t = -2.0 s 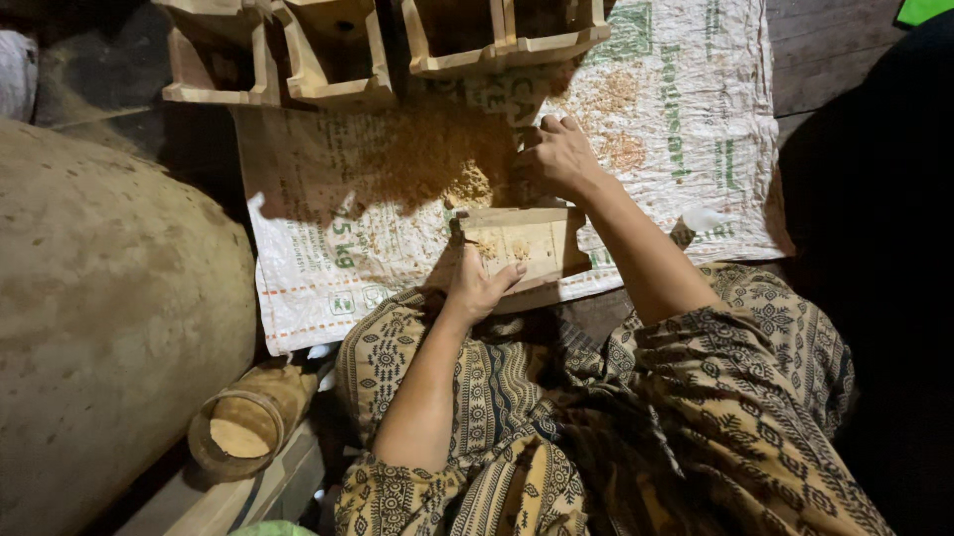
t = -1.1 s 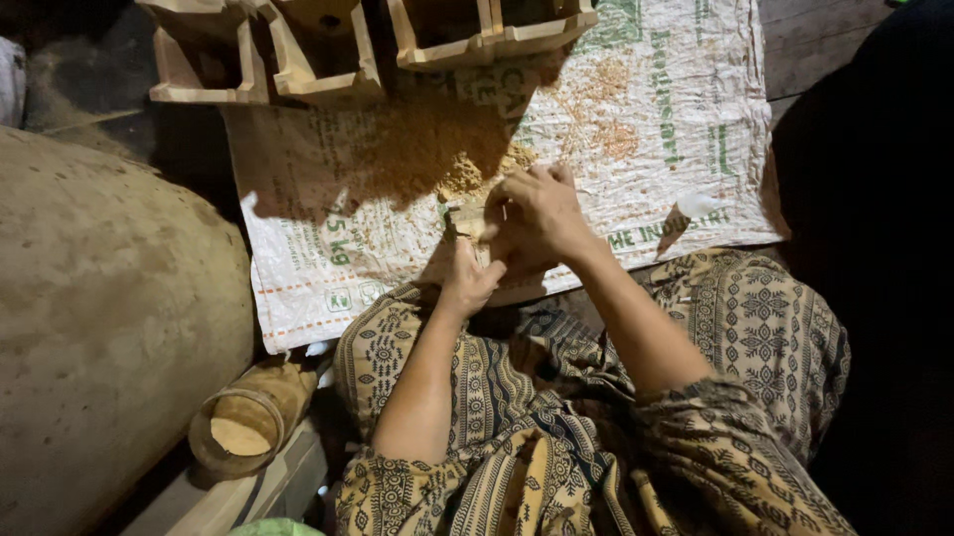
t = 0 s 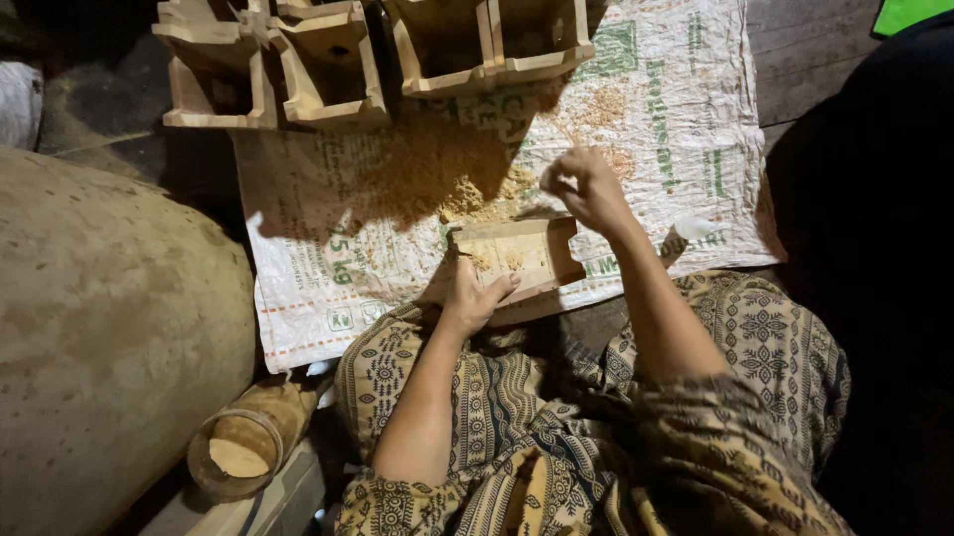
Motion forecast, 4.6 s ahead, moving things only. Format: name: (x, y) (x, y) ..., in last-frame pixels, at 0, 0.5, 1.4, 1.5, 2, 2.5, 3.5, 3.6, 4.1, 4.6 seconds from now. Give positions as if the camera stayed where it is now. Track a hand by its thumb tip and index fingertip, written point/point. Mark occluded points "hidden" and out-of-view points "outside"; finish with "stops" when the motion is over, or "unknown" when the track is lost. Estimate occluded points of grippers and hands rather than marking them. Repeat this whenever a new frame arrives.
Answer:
small white glue bottle: (690, 226) (690, 226) (690, 226) (690, 226) (690, 226) (690, 226) (690, 226) (690, 226) (616, 239) (497, 270)
left hand: (512, 288)/(487, 265) (513, 289)/(494, 266) (496, 296)/(472, 287) (506, 286)/(475, 284) (500, 289)/(484, 274) (492, 290)/(484, 269) (503, 274)/(476, 247) (502, 278)/(477, 250) (525, 300)/(497, 264) (521, 304)/(499, 294)
right hand: (545, 192)/(549, 189) (522, 231)/(525, 212) (509, 182)/(510, 184) (516, 183)/(519, 179) (500, 234)/(499, 221) (498, 215)/(491, 202) (674, 242)/(714, 244) (677, 229)/(727, 226) (602, 239)/(616, 220) (499, 284)/(503, 265)

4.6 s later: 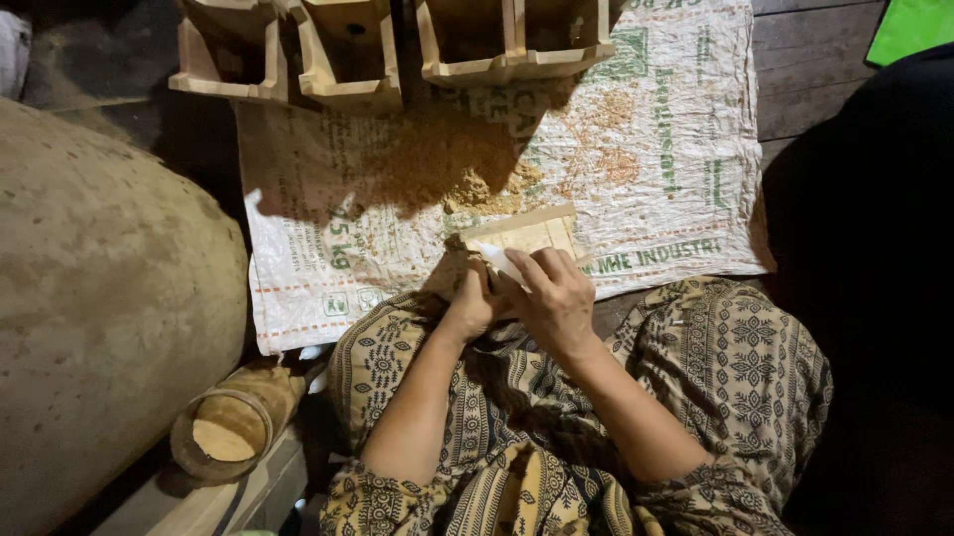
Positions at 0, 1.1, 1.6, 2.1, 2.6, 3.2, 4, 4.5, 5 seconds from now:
small white glue bottle: (501, 262) (490, 263) (488, 265) (486, 264) (496, 262) (504, 259) (516, 257) (533, 253) (548, 249)
left hand: (519, 299)/(496, 288) (522, 305)/(498, 285) (524, 303)/(502, 279) (524, 304)/(504, 278) (524, 303)/(507, 274) (512, 307)/(497, 265) (505, 299)/(495, 284) (506, 304)/(496, 277) (510, 311)/(498, 270)
right hand: (504, 276)/(510, 257) (490, 274)/(497, 259) (488, 272)/(494, 259) (486, 273)/(494, 263) (496, 271)/(506, 262) (508, 270)/(515, 259) (512, 266)/(523, 259) (534, 264)/(542, 254) (553, 261)/(558, 250)

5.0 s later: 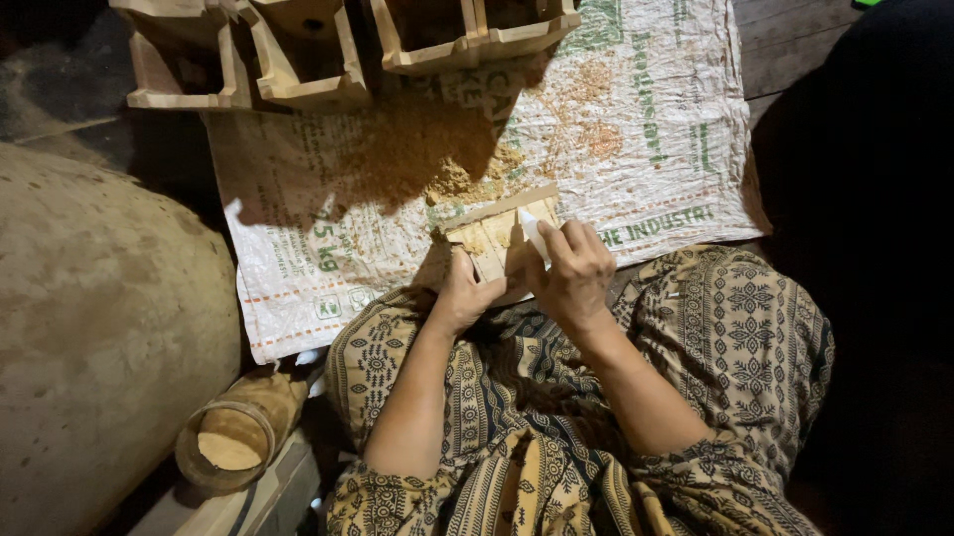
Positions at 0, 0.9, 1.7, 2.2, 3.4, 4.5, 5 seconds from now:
hollow wooden block: (502, 238) (501, 236) (502, 237) (502, 235) (329, 214) (276, 234) (398, 239)
small white glue bottle: (534, 232) (559, 225) (575, 217) (577, 219) (630, 209) (618, 202) (618, 202)
left hand: (503, 297)/(488, 257) (513, 296)/(487, 253) (510, 291)/(482, 247) (510, 292)/(484, 247) (395, 248)/(364, 246) (337, 259)/(317, 260) (390, 275)/(371, 276)
right hand: (538, 244)/(542, 232) (559, 235)/(565, 223) (576, 229)/(583, 217) (580, 225)/(585, 218) (620, 212)/(639, 204) (662, 224)/(696, 188) (483, 254)/(484, 218)

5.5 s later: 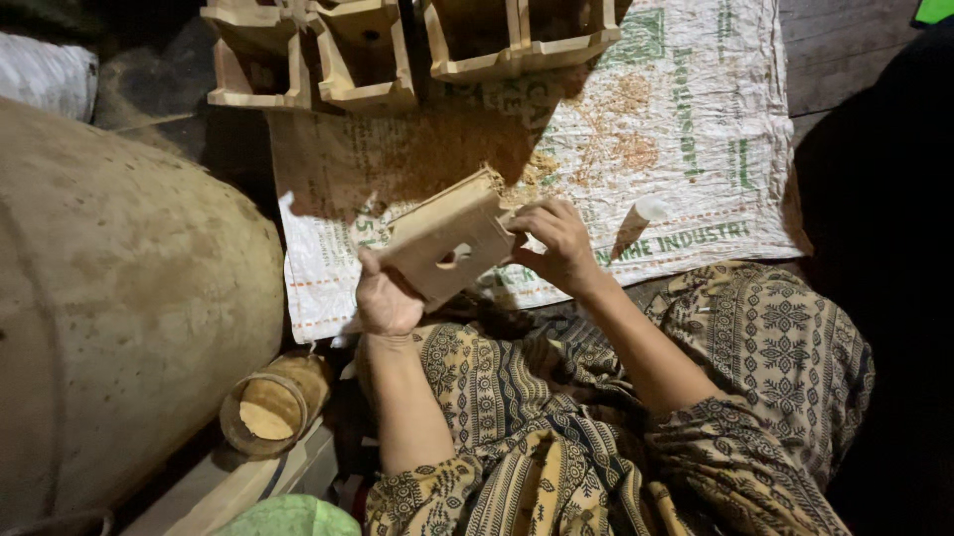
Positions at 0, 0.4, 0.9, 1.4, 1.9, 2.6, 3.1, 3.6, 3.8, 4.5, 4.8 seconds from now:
hollow wooden block: (444, 241) (448, 245) (454, 265) (475, 258) (478, 254) (482, 251) (481, 252) (484, 255) (483, 251) (479, 252) (476, 248)
left hand: (360, 248)/(403, 255) (418, 283)/(410, 286) (428, 271)/(424, 267) (447, 266)/(443, 266) (452, 268)/(450, 266) (452, 268)/(449, 261) (457, 266)/(455, 260) (465, 269)/(463, 271) (466, 268)/(463, 267) stops
right hand: (500, 253)/(506, 228) (488, 232)/(490, 219) (496, 174)/(490, 163) (545, 228)/(549, 221) (522, 225)/(532, 212) (534, 227)/(545, 213) (530, 228)/(533, 202) (520, 202)/(529, 187) (519, 183)/(524, 175) (496, 253)/(501, 224) (485, 259)/(491, 222)

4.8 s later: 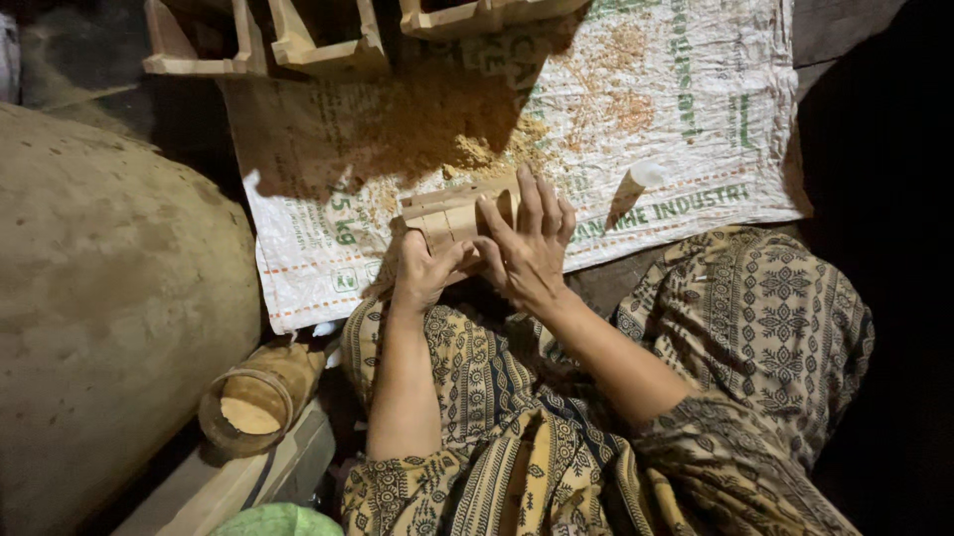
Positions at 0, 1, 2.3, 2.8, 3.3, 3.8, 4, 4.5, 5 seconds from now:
hollow wooden block: (465, 225) (464, 226) (470, 225) (508, 207) (509, 212) stops
left hand: (460, 252)/(448, 238) (457, 255)/(442, 242) (470, 244)/(427, 252) (523, 233)/(508, 228) (519, 236)/(508, 234) (517, 241)/(506, 242) (522, 240)/(510, 231) (514, 252)/(508, 241) (515, 241)/(501, 251)
right hand: (474, 239)/(480, 199) (476, 237)/(479, 198) (500, 125)/(501, 95) (536, 178)/(545, 184) (492, 227)/(495, 190) (495, 233)/(499, 194) (485, 239)/(486, 202) (496, 240)/(490, 206) (517, 240)/(511, 202)

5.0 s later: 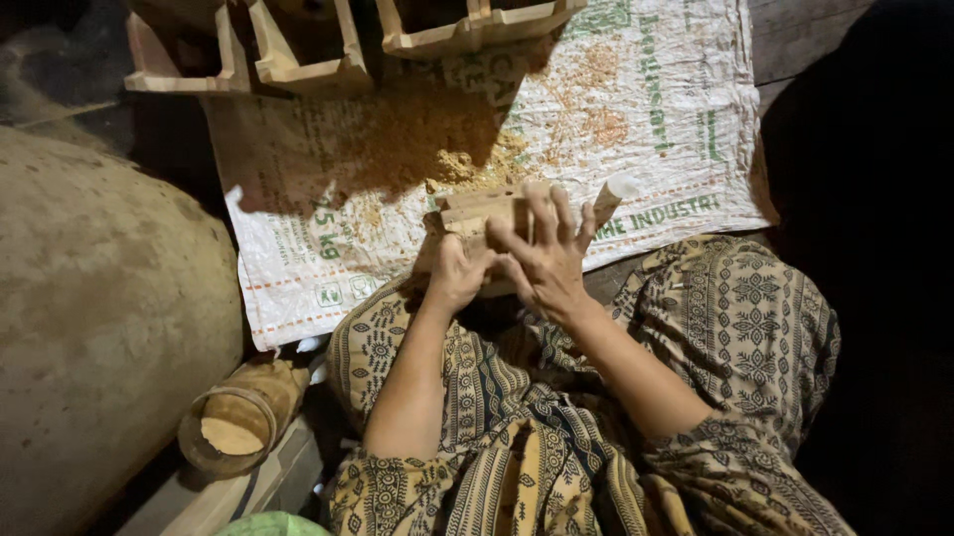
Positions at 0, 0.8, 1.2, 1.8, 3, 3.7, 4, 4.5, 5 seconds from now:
left hand: (495, 254)/(482, 264) (497, 256)/(486, 260) (501, 248)/(466, 256) (473, 272)/(468, 252) (469, 269)/(465, 253) (472, 269)/(459, 276) (506, 249)/(482, 262) (511, 248)/(486, 265) (494, 250)/(474, 267)
right hand: (497, 253)/(490, 217) (490, 152)/(494, 143) (491, 128)/(486, 141) (459, 221)/(466, 197) (470, 212)/(474, 194) (473, 206)/(472, 182) (517, 190)/(533, 176) (506, 215)/(506, 187) (483, 252)/(473, 220)

